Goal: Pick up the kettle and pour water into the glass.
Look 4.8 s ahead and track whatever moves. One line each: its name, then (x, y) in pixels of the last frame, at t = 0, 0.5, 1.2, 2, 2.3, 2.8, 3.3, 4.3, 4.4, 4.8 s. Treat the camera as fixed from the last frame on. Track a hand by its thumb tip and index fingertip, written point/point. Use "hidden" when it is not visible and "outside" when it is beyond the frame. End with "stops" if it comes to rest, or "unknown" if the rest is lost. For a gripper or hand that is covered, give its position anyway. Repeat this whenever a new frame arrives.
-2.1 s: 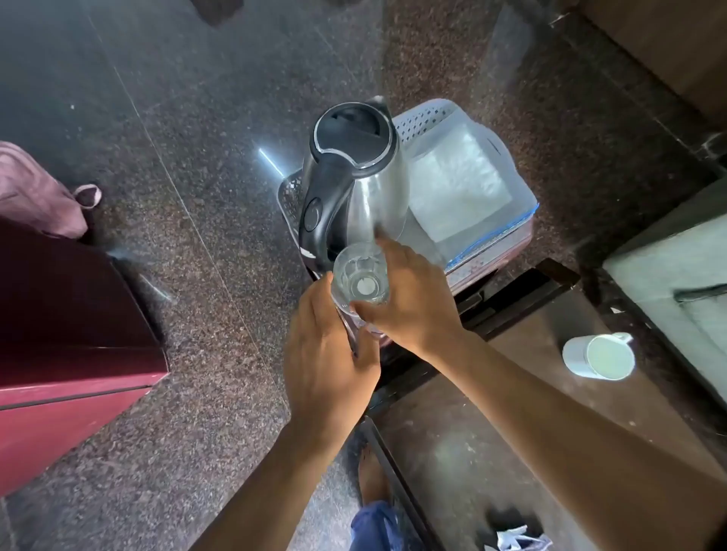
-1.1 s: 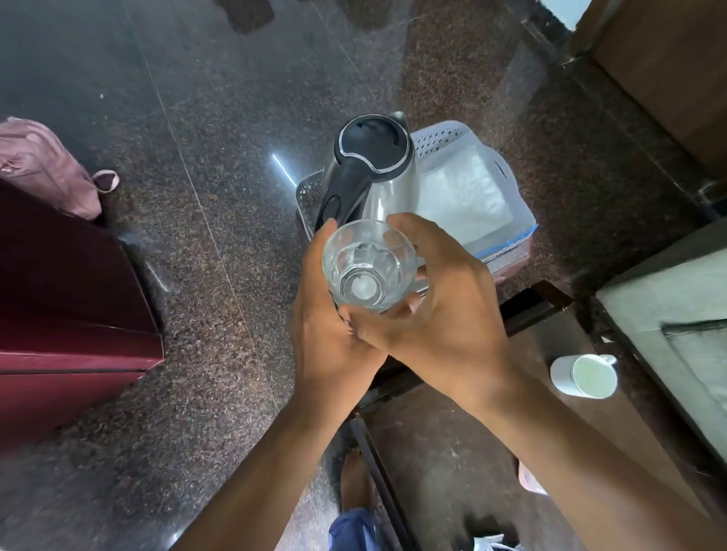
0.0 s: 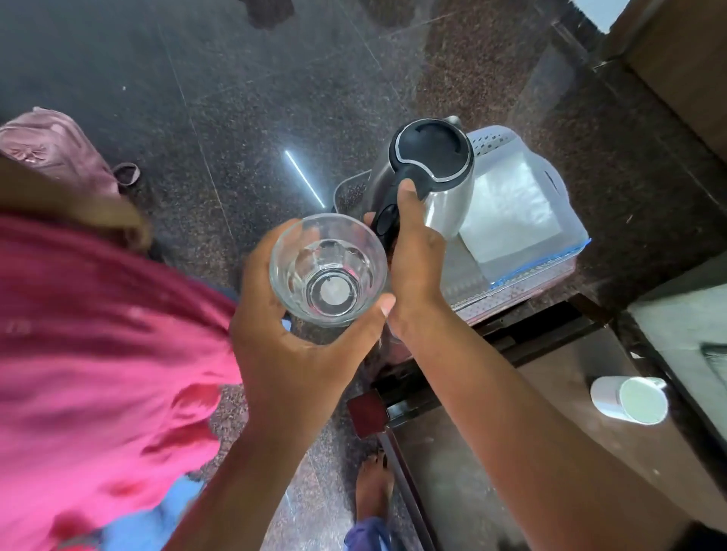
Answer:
clear drinking glass: (329, 273) (345, 271) (406, 243) outside outside outside outside outside outside outside
steel kettle with black lid and handle: (424, 182) (434, 190) (515, 156) outside outside outside outside outside outside outside
left hand: (381, 296)/(300, 231) (395, 294)/(318, 230) (463, 277)/(384, 191) outside outside outside outside outside outside outside
right hand: (397, 188)/(364, 218) (419, 195)/(392, 241) (545, 164)/(502, 253) unknown

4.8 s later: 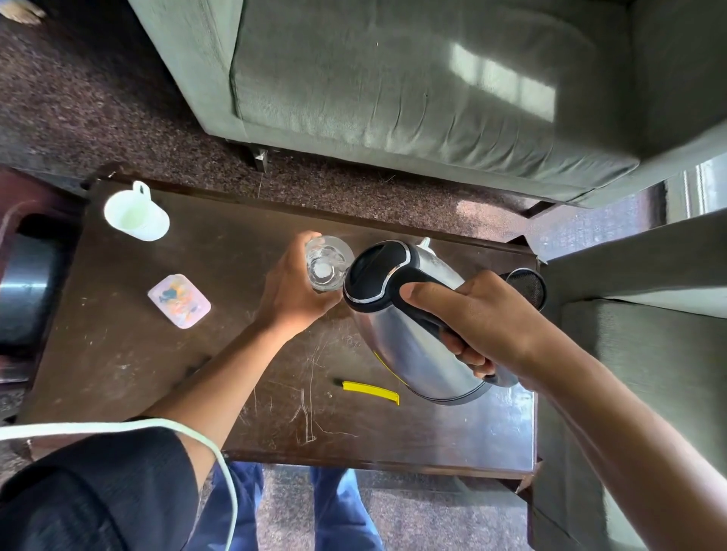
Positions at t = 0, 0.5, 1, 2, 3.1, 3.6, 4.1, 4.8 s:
steel kettle with black lid and handle: (411, 319) (412, 320) (413, 320) (417, 318) (417, 319) (413, 317) (408, 279) (411, 243)
left hand: (346, 282)/(318, 236) (347, 282)/(316, 237) (350, 282)/(318, 239) (358, 285)/(322, 240) (360, 285)/(324, 244) (364, 283)/(327, 242) (357, 268)/(321, 233) (353, 261)/(311, 235)
right hand: (404, 293)/(463, 348) (404, 291)/(463, 348) (402, 291)/(460, 344) (403, 283)/(453, 335) (401, 286)/(447, 336) (403, 284)/(448, 337) (438, 277)/(468, 342) (456, 260)/(464, 327)

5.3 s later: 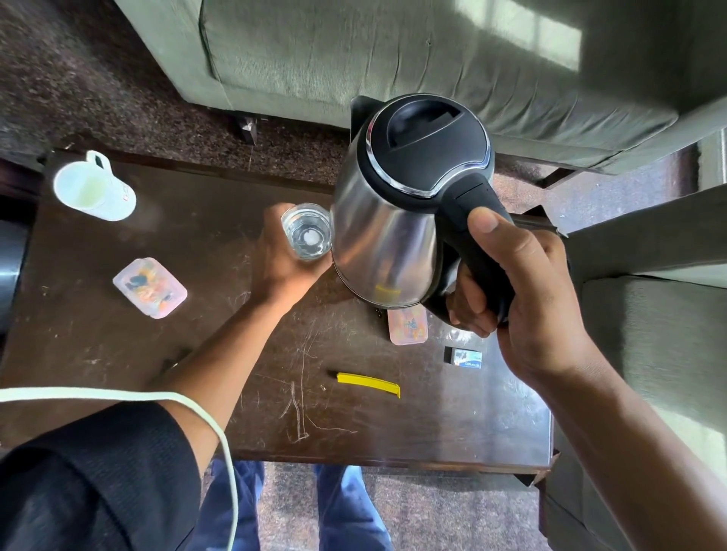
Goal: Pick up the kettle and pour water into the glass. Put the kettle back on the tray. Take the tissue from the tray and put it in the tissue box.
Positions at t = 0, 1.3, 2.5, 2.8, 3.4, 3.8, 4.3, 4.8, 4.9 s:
steel kettle with black lid and handle: (407, 201) outside outside outside outside outside stops
left hand: (347, 236)/(295, 211) outside outside outside outside outside outside outside outside

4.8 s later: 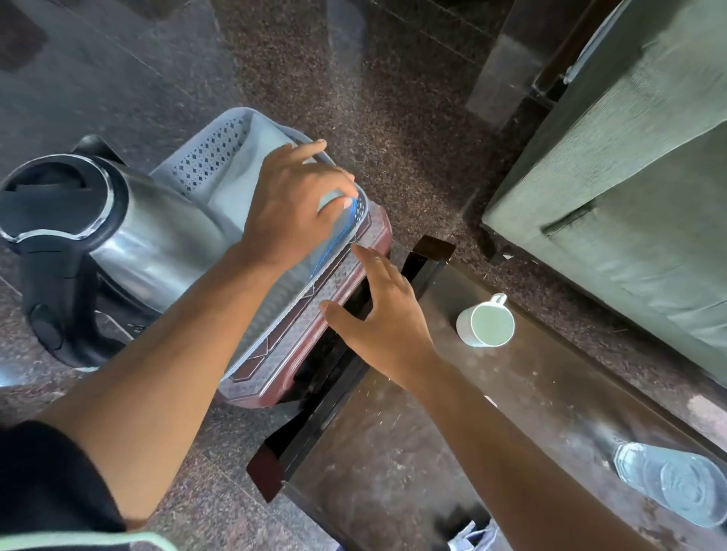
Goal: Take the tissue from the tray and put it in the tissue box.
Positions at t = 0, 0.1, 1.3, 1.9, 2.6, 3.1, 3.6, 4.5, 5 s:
clear zip bag with blue seal: (267, 199) (268, 211) outside outside outside outside outside outside outside
stack of white tissues: (244, 182) (233, 192) outside outside outside outside outside outside outside
left hand: (343, 195)/(348, 194) (334, 181)/(337, 180) outside outside outside outside outside outside outside
right hand: (325, 302)/(356, 241) (315, 301)/(346, 239) outside outside outside outside outside outside outside

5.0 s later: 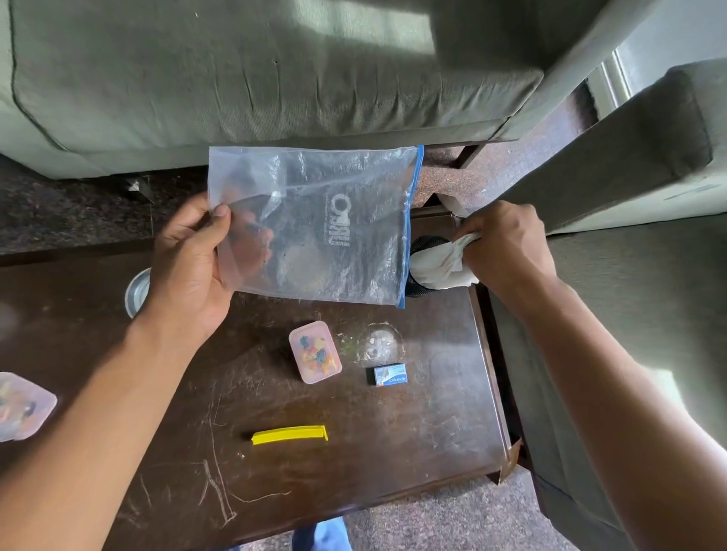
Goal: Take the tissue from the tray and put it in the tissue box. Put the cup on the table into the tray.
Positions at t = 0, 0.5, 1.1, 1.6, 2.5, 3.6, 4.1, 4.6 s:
clear zip bag with blue seal: (315, 225) (308, 223) (68, 253) outside outside outside outside outside
stack of white tissues: (445, 264) (444, 262) (465, 258) stops
left hand: (230, 215)/(245, 197) (221, 215)/(231, 198) outside outside outside outside outside outside
right hand: (487, 247)/(453, 234) (470, 240)/(434, 200) (191, 240)/(183, 233) outside outside outside outside (66, 358)/(57, 315)

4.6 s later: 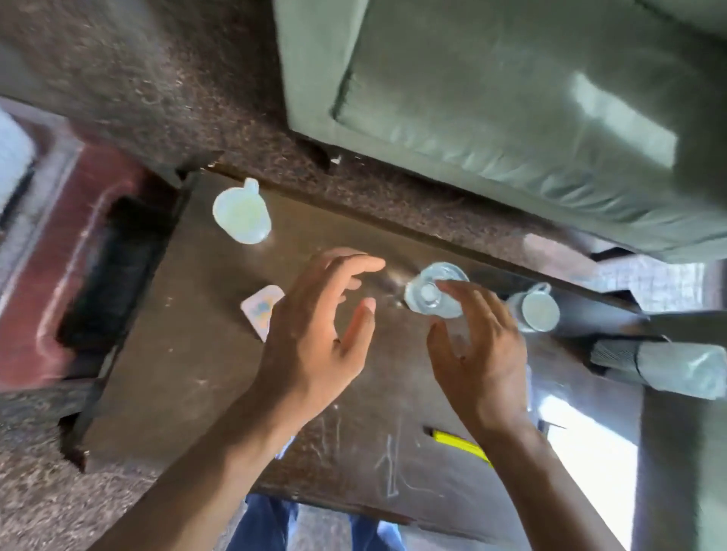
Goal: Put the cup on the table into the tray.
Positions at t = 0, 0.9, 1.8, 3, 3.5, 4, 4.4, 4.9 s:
small white patterned cup: (534, 310) (547, 311) (409, 259) outside outside outside outside outside
plain white mug: (242, 214) (242, 214) (242, 214) (222, 204) outside outside outside outside
left hand: (364, 299)/(377, 263) (537, 354)/(533, 287) (428, 289)/(383, 229) outside outside outside outside outside
right hand: (440, 325)/(441, 287) (525, 320)/(555, 304) (378, 296)/(411, 238) (199, 221)/(241, 181) outside outside outside outside

